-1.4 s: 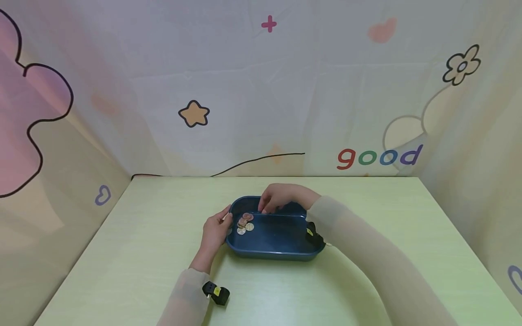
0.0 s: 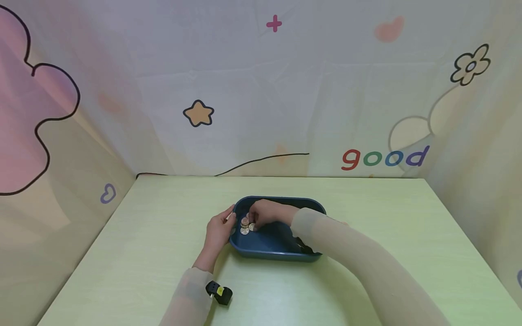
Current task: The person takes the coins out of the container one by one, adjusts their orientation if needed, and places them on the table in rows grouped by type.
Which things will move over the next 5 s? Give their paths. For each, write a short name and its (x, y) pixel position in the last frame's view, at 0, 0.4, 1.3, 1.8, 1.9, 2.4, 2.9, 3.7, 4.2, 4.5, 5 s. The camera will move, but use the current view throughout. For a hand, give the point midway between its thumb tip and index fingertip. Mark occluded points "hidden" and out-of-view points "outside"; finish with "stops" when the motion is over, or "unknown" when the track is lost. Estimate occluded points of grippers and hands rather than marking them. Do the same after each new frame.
gold coin: (253, 226) (253, 227) (256, 215) (277, 208) (283, 208) (306, 214) (326, 219) (345, 237) (349, 243) stops
right hand: (256, 222) (258, 223) (262, 207) (280, 202) (286, 203) (309, 208) (327, 214) (346, 231) (349, 235) stops

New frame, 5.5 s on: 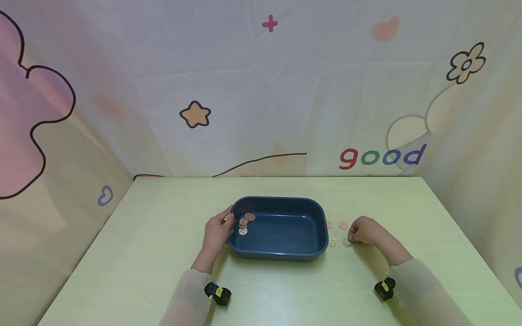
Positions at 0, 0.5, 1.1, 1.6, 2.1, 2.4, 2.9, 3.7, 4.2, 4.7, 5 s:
right hand: (347, 235) (344, 221) (333, 198) (307, 191) (280, 197) (271, 204) (261, 209) (253, 214) (253, 219) (255, 215) (257, 210)

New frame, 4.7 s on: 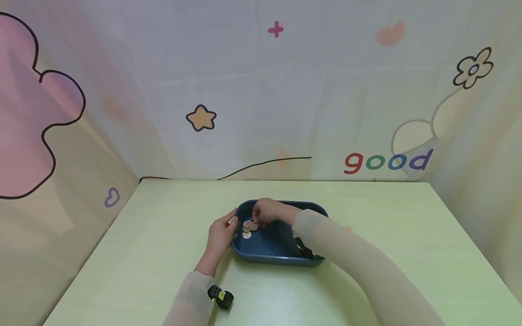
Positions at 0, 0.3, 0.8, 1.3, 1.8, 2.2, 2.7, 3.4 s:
copper coin: (253, 225) (255, 221) (266, 211) (284, 215) (306, 221) (325, 222) (345, 225) (362, 230)
right hand: (259, 218) (261, 213) (272, 205) (290, 209) (309, 215) (326, 217) (345, 221) (361, 223)

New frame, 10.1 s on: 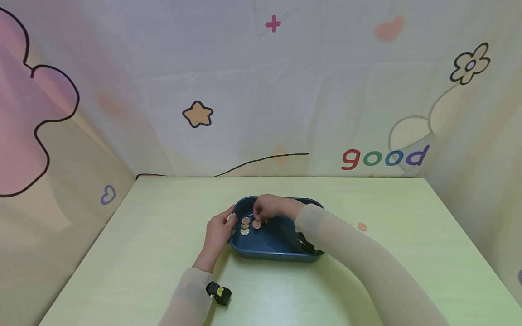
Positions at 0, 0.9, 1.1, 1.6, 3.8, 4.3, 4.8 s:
copper coin: (257, 224) (281, 208) (300, 210) (335, 220) hidden hidden (380, 228)
right hand: (262, 216) (284, 202) (302, 205) (334, 214) unknown

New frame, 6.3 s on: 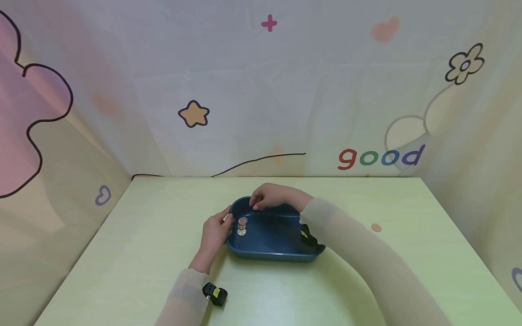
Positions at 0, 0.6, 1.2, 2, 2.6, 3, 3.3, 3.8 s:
copper coin: (242, 221) (242, 221) (243, 221) (245, 224) (243, 218) (253, 208) (263, 208) (280, 210)
right hand: (256, 204) (250, 210) (246, 215) (250, 217) (251, 211) (259, 203) (268, 203) (284, 205)

